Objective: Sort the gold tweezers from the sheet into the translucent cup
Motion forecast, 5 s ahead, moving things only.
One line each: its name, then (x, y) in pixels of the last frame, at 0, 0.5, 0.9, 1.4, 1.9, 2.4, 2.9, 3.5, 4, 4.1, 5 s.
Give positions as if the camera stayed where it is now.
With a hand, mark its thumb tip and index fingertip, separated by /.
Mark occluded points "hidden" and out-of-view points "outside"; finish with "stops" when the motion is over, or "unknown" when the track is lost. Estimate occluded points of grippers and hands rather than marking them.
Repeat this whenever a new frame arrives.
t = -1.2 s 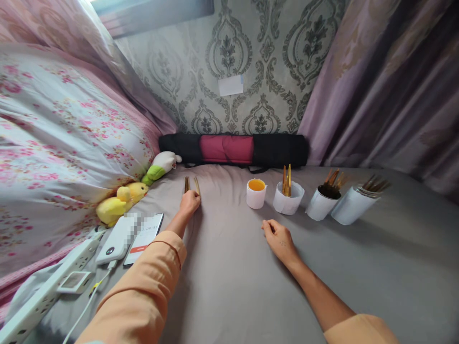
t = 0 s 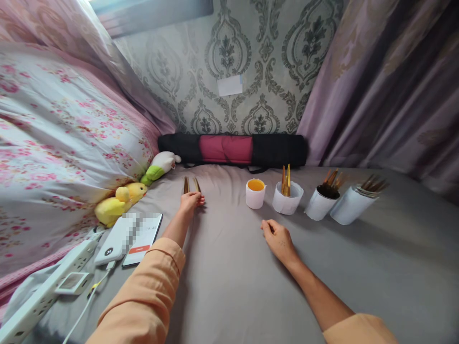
gold tweezers: (199, 189) (203, 192) (209, 196) (220, 202) (226, 205) (231, 205) (238, 202) (250, 201) (257, 215) (258, 216) (269, 219)
left hand: (202, 195)/(202, 195) (208, 198)/(208, 196) (216, 203)/(217, 201) (228, 210)/(229, 208) (236, 217)/(238, 214) (242, 223)/(244, 219) (243, 226)/(247, 221) (243, 230)/(250, 222) (245, 235)/(253, 225) (245, 235)/(254, 226) (249, 237)/(256, 230)
right hand: (264, 222)/(262, 230) (264, 222)/(262, 230) (264, 222)/(262, 230) (264, 222)/(261, 229) (264, 222)/(261, 230) (263, 222)/(261, 229) (264, 222)/(260, 227) (266, 221)/(260, 224) (266, 222)/(261, 220) stops

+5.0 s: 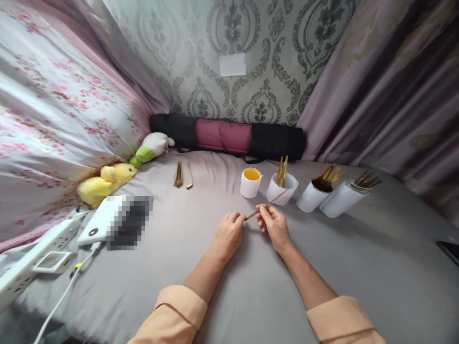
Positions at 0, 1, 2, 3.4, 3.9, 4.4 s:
left hand: (242, 224)/(249, 218) (146, 224)/(148, 217) (228, 221)/(233, 218) (250, 225)/(253, 227) (249, 229)/(253, 228) (250, 231)/(253, 228)
right hand: (262, 208)/(257, 208) (261, 208)/(257, 209) (261, 208)/(256, 209) (267, 207)/(262, 211) (265, 207)/(260, 211) (271, 203)/(264, 207)

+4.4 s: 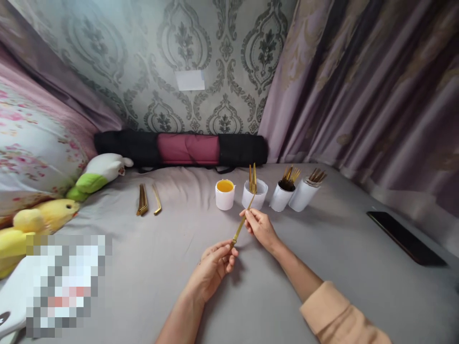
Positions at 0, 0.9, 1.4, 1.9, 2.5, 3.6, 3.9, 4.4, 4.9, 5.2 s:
gold tweezers: (244, 220) (252, 225) (259, 234) (252, 240) (271, 210) (275, 180) (274, 181) (268, 184) (264, 184) (263, 184)
left hand: (231, 247)/(234, 242) (234, 248)/(235, 243) (237, 250)/(238, 248) (235, 250)/(234, 252) (223, 247)/(225, 244) (220, 246)/(222, 242) stops
right hand: (247, 212)/(241, 217) (269, 200)/(261, 204) (283, 207)/(274, 210) (278, 206)/(274, 208) (297, 178)/(293, 184) (287, 150)/(282, 155) (279, 154)/(274, 159) (267, 162)/(264, 166) stops

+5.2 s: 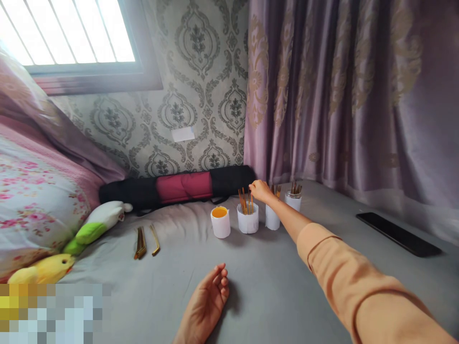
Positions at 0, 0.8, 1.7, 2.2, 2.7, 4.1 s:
left hand: (221, 271)/(222, 266) (222, 270)/(222, 266) (222, 270)/(223, 265) (222, 270)/(223, 266) (222, 270)/(224, 266) (212, 264)/(213, 261)
right hand: (250, 186)/(250, 191) (249, 190)/(250, 193) (254, 189)/(253, 193) (260, 189)/(258, 195) (254, 207)/(250, 216) (241, 236)/(238, 247)

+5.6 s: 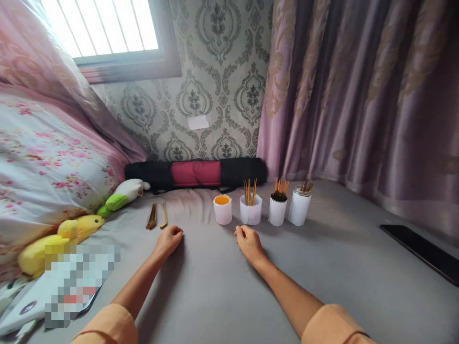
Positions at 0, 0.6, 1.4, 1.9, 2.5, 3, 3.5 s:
left hand: (182, 233)/(184, 234) (172, 227)/(174, 229) (167, 223)/(165, 225) (169, 222)/(165, 226) (168, 223)/(166, 226) stops

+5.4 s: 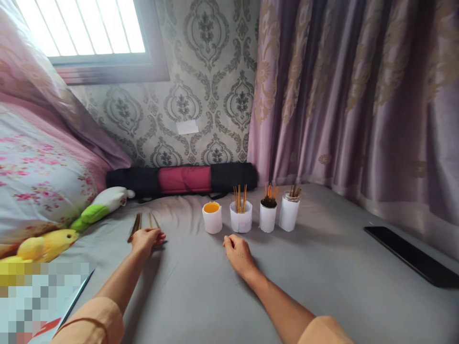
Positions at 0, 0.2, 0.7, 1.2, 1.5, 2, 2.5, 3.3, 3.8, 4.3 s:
gold tweezers: hidden (160, 226) (168, 229) (175, 235) (181, 237) (188, 241) (186, 235) (193, 224) (207, 223) (210, 242)

